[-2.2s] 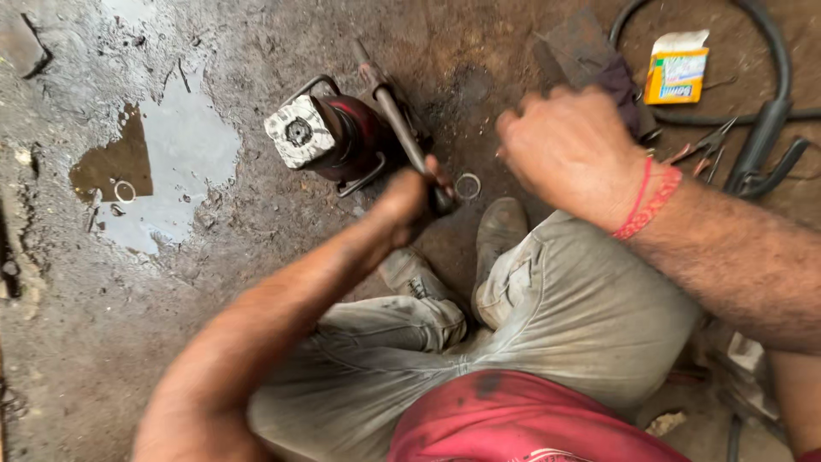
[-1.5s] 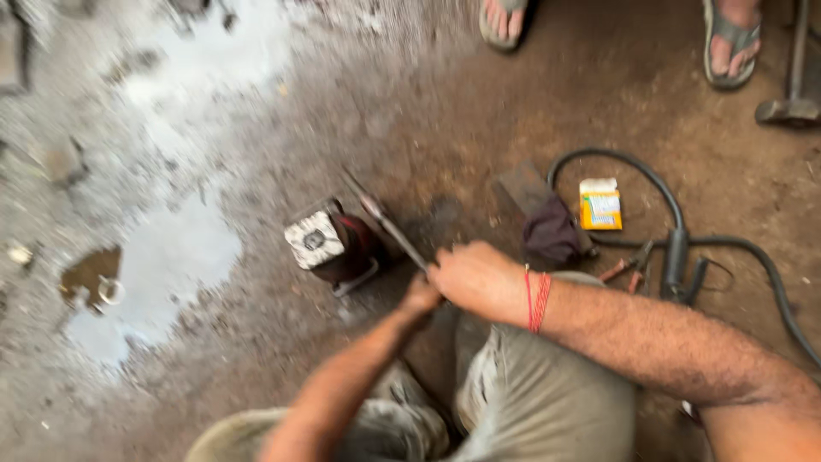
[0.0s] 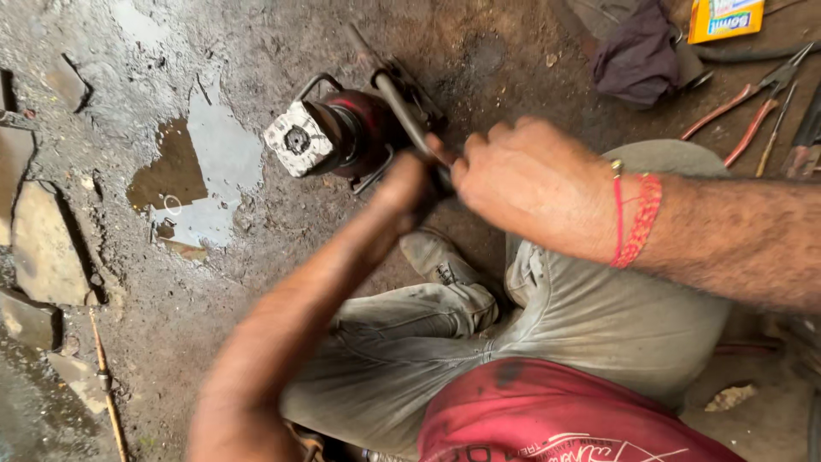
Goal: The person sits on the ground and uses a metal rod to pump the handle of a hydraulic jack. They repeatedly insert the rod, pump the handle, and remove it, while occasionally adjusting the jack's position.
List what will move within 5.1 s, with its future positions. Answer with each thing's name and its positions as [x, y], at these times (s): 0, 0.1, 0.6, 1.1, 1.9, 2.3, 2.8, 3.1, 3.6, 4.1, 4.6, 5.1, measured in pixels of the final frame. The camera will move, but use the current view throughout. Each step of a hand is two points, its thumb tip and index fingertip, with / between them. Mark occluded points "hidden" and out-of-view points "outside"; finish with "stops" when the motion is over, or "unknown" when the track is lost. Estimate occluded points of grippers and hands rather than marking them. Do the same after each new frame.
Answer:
metal rod: [399, 105] [398, 89] [403, 91] [389, 85] [424, 87] [429, 95] [433, 96] [422, 79] [424, 64] [410, 70] [421, 79] [416, 77]
left hand: [434, 144]/[448, 157] [445, 146]/[461, 159] [465, 158]/[470, 148] [443, 139]/[452, 145] [448, 121]/[452, 132] [484, 121]/[487, 132] [487, 127]/[492, 131] [482, 133]/[475, 135] [491, 124]/[485, 131] [470, 124]/[474, 128] [458, 104]/[471, 119] [456, 114]/[465, 128]
right hand: [495, 193]/[492, 177] [487, 194]/[483, 178] [482, 183]/[483, 169] [468, 167]/[472, 156] [500, 167]/[506, 158] [507, 159]/[501, 147] [514, 160]/[510, 148] [511, 161]/[507, 151] [517, 147]/[511, 132] [504, 153]/[501, 135] [510, 162]/[506, 148] [501, 177]/[503, 160]

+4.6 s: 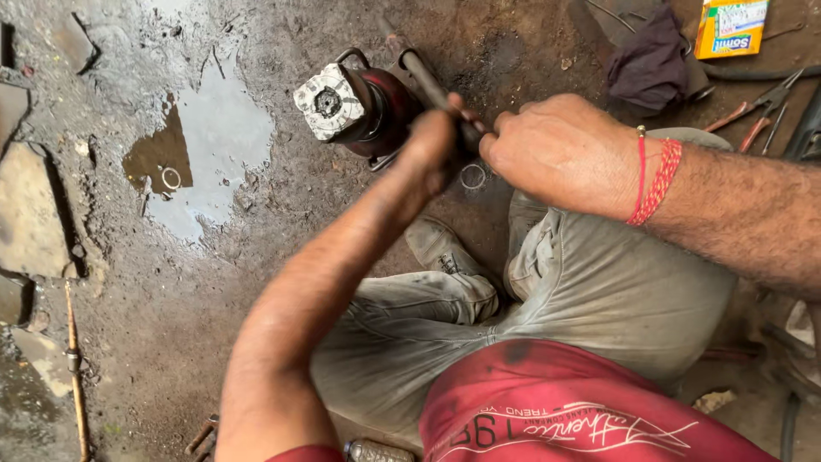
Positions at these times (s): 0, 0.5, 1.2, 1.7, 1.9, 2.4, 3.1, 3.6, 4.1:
metal rod: [430, 85] [425, 81] [427, 87] [421, 81] [434, 79] [430, 76] [432, 77] [414, 76] [424, 82]
left hand: [463, 112]/[475, 129] [461, 121]/[468, 137] [474, 126]/[474, 138] [461, 118]/[471, 132] [489, 139]/[480, 139] [479, 119]/[477, 124] [490, 143]/[472, 141] [466, 116]/[465, 119] [478, 114]/[485, 124]
right hand: [517, 163]/[513, 149] [507, 176]/[510, 160] [489, 192]/[503, 171] [494, 187]/[508, 167] [491, 191]/[503, 170] [486, 196]/[500, 175] [490, 191]/[501, 169] [498, 180]/[509, 161] [494, 177]/[505, 157]

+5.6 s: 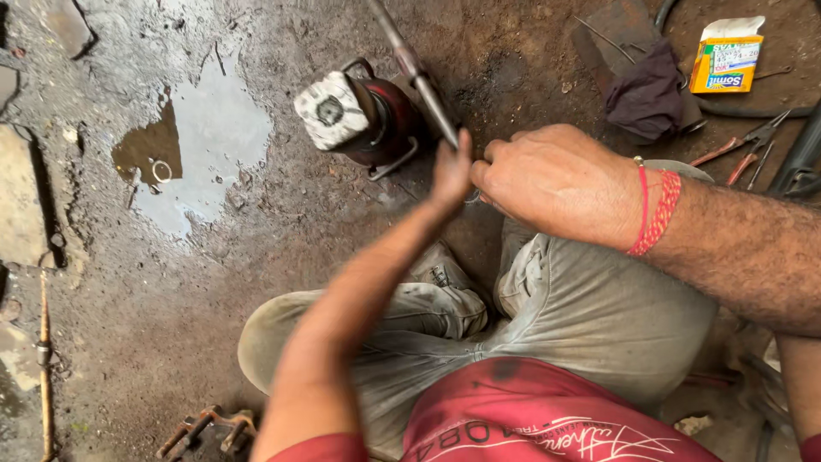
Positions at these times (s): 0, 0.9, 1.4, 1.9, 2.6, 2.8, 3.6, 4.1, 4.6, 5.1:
metal rod: [422, 85] [431, 104] [428, 103] [431, 113] [434, 117] [434, 89] [433, 109] [438, 108] [435, 94] [423, 85]
left hand: [460, 128]/[461, 142] [477, 145]/[480, 152] [483, 153]/[478, 163] [496, 167]/[484, 165] [495, 175]/[491, 173] [463, 129]/[471, 143] [496, 177]/[487, 174] [506, 186]/[494, 180] [501, 173]/[498, 173] [482, 165]/[483, 175]
right hand: [497, 196]/[505, 181] [513, 187]/[515, 182] [511, 186]/[510, 177] [507, 193]/[509, 189] [517, 192]/[515, 185] [522, 188]/[521, 182] [517, 196]/[517, 190] [510, 198]/[511, 189] [514, 192]/[514, 184] [512, 185]/[507, 177]

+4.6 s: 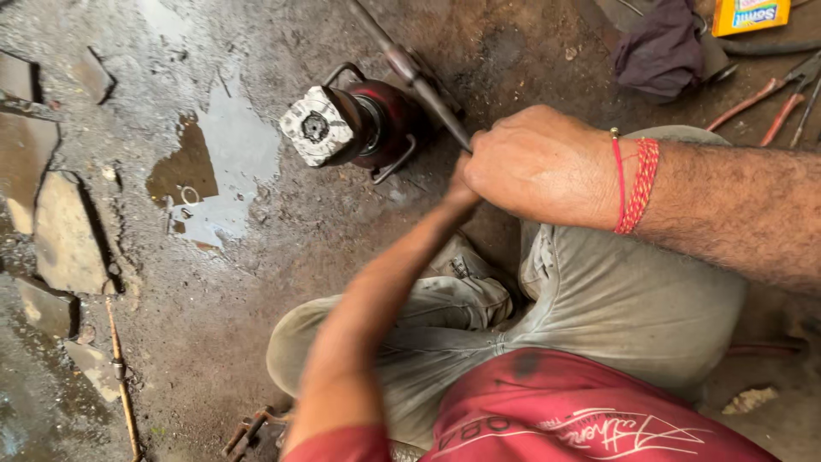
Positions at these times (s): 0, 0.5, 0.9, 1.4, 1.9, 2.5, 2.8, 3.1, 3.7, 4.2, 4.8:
metal rod: [417, 80] [400, 75] [406, 91] [422, 97] [377, 188] stops
red hydraulic bottle jack: [355, 126] [355, 126] [355, 126] [355, 126] [351, 138] [357, 143] [355, 144] [355, 131] [355, 129] [364, 115] [364, 112]
left hand: [499, 153]/[496, 152] [477, 147]/[480, 157] [470, 130]/[481, 145] [506, 156]/[477, 147] [335, 174]/[323, 152] [305, 134]/[293, 109] [308, 126]/[293, 108] [326, 153]/[311, 126] [345, 146]/[322, 113] [391, 145]/[325, 103] [388, 141]/[324, 102]
right hand: [498, 183]/[498, 174] [493, 178]/[488, 168] [491, 189]/[495, 173] [475, 200]/[484, 179] [384, 158]/[347, 94] [376, 156]/[352, 109] [374, 159]/[351, 112] [371, 158]/[344, 115] [371, 159]/[346, 117] [389, 124]/[343, 79] [374, 89]/[361, 81]

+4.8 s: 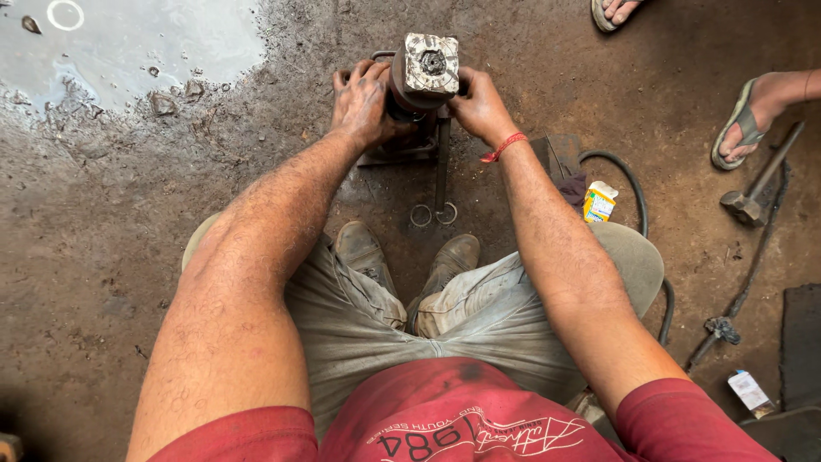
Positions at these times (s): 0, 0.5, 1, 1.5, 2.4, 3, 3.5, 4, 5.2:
left hand: [410, 133]/[392, 65] [411, 132]/[396, 65] [416, 134]/[388, 61] [414, 131]/[393, 62] [421, 118]/[395, 56] [410, 129]/[404, 57] [389, 131]/[401, 68] [403, 83]/[403, 39] [381, 80]/[380, 65]
right hand: [445, 95]/[438, 83] [440, 93]/[434, 89] [443, 94]/[436, 88] [436, 90]/[432, 92] [389, 33]/[403, 30] [465, 37]/[461, 8] [412, 138]/[414, 91] [407, 132]/[412, 90] [404, 131]/[409, 89]

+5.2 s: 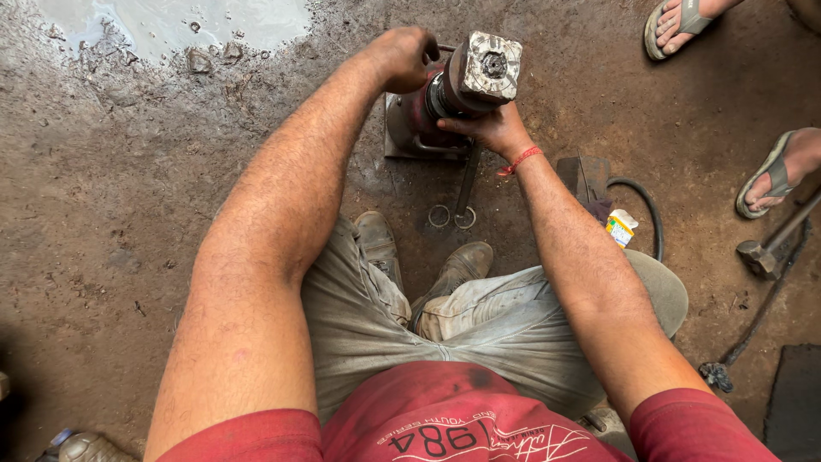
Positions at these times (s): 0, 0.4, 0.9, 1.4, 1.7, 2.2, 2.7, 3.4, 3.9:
left hand: [428, 73]/[429, 58] [429, 97]/[445, 56] [438, 135]/[446, 59] [449, 135]/[445, 59] [452, 133]/[437, 62] [450, 124]/[441, 56] [444, 112]/[432, 67] [444, 118]/[441, 61] [448, 133]/[418, 55]
right hand: [442, 128]/[454, 87] [443, 129]/[454, 89] [483, 113]/[482, 79] [481, 105]/[479, 85] [542, 29]/[531, 23] [429, 53]/[447, 23] [423, 38]/[446, 3] [467, 78]/[462, 82] [471, 79]/[466, 79]

